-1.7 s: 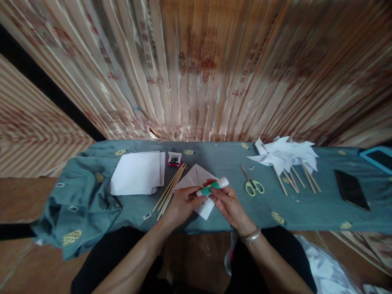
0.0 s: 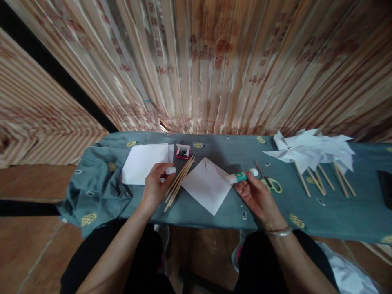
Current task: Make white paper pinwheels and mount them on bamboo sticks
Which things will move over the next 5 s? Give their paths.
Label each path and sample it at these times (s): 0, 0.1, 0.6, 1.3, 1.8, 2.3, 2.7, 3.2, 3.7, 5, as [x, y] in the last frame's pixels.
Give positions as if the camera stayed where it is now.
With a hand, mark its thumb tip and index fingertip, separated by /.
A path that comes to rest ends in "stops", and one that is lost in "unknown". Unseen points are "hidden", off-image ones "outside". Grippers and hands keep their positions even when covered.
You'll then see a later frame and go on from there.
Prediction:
green and white glue stick: [242, 176] [239, 178] [239, 174] [220, 174] [217, 173] [215, 175] [213, 177] [212, 179] [214, 180] [221, 170]
left hand: [177, 174]/[177, 165] [174, 172]/[176, 163] [206, 195]/[211, 182] [214, 208]/[215, 187] [214, 207]/[215, 186] unknown
right hand: [248, 172]/[245, 174] [245, 173]/[241, 175] [240, 173]/[237, 173] [214, 178]/[217, 175] [211, 179]/[215, 176] [208, 180]/[212, 177] [207, 182]/[210, 178] [208, 184]/[208, 179] [209, 186]/[209, 180] [215, 174]/[219, 175]

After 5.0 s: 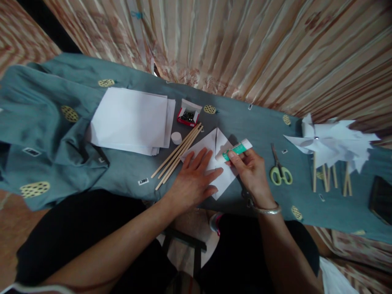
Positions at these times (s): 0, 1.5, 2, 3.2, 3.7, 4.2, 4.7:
green and white glue stick: [237, 150] [232, 153] [234, 150] [248, 162] [239, 170] [234, 173] [222, 181]
white glue stick cap: [176, 138] [176, 138] [176, 138] [176, 138] [195, 156] [212, 164] [204, 179]
right hand: [228, 153]/[230, 155] [223, 156]/[226, 160] [225, 153]/[228, 157] [254, 168]/[250, 158] [250, 184]/[245, 167] [243, 189]/[240, 171] [225, 194]/[223, 177]

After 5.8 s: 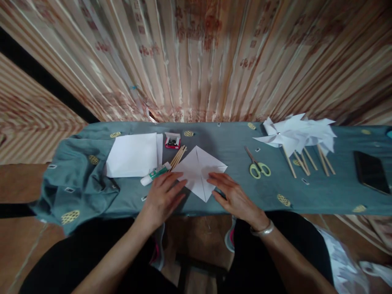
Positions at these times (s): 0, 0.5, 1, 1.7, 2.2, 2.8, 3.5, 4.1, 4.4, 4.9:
left hand: [180, 190]/[185, 180] [195, 190]/[199, 186] [194, 183]/[196, 185] [192, 180]/[193, 183] stops
right hand: [214, 191]/[205, 182] [215, 190]/[206, 182] [205, 182]/[203, 182] [206, 181]/[202, 178] [205, 185]/[197, 174] [204, 186]/[196, 177] [204, 181]/[197, 173] [206, 180]/[196, 172] [206, 178]/[196, 173] [216, 163]/[213, 153]

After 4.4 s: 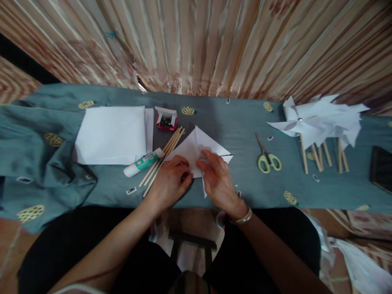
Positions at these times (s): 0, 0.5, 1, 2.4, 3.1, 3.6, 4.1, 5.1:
white slit paper square for a pinwheel: [198, 157] [200, 160] [215, 164] [219, 162] [217, 160] stops
left hand: [190, 174]/[190, 177] [191, 174]/[190, 176] [205, 181]/[205, 172] [214, 189]/[214, 186] [208, 190]/[216, 183] stops
right hand: [207, 171]/[194, 164] [221, 153]/[217, 140] [239, 165]/[237, 157] [230, 182]/[226, 180] [225, 174]/[220, 174] [224, 173]/[221, 174] [224, 175]/[217, 170] [221, 178]/[210, 166]

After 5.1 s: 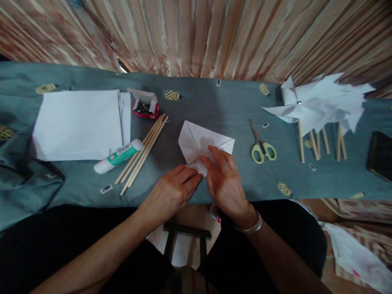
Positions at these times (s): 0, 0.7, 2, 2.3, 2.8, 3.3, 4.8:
white slit paper square for a pinwheel: [203, 150] [203, 152] [203, 165] [203, 165] [201, 166] [199, 162] [197, 162]
left hand: [196, 184]/[203, 178] [198, 184]/[203, 179] [199, 196]/[202, 189] [200, 198]/[201, 189] [197, 195]/[198, 192] [194, 197]/[203, 187] [196, 194]/[201, 189]
right hand: [209, 171]/[195, 158] [210, 167]/[199, 157] [227, 182]/[215, 176] [225, 185]/[211, 179] [214, 189]/[210, 183] [205, 177]/[204, 176] [205, 177]/[197, 171]

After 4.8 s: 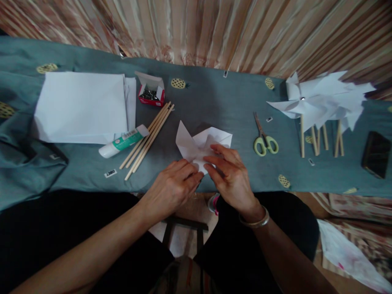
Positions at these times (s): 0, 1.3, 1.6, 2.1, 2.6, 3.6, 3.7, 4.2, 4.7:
white slit paper square for a pinwheel: [202, 150] [203, 150] [204, 151] [207, 151] [206, 160] [202, 157] stops
left hand: [200, 181]/[204, 177] [199, 181]/[203, 176] [199, 181]/[203, 176] [185, 167]/[191, 164] [205, 195]/[208, 184] [197, 191]/[211, 180] [198, 192]/[208, 183] [200, 191]/[207, 183] [201, 189]/[206, 183]
right hand: [209, 165]/[201, 160] [208, 164]/[197, 158] [223, 152]/[210, 140] [231, 145]/[227, 136] [232, 171]/[232, 160] [215, 174]/[210, 173] [214, 173]/[210, 173] [212, 175]/[209, 176] [209, 179]/[205, 176]

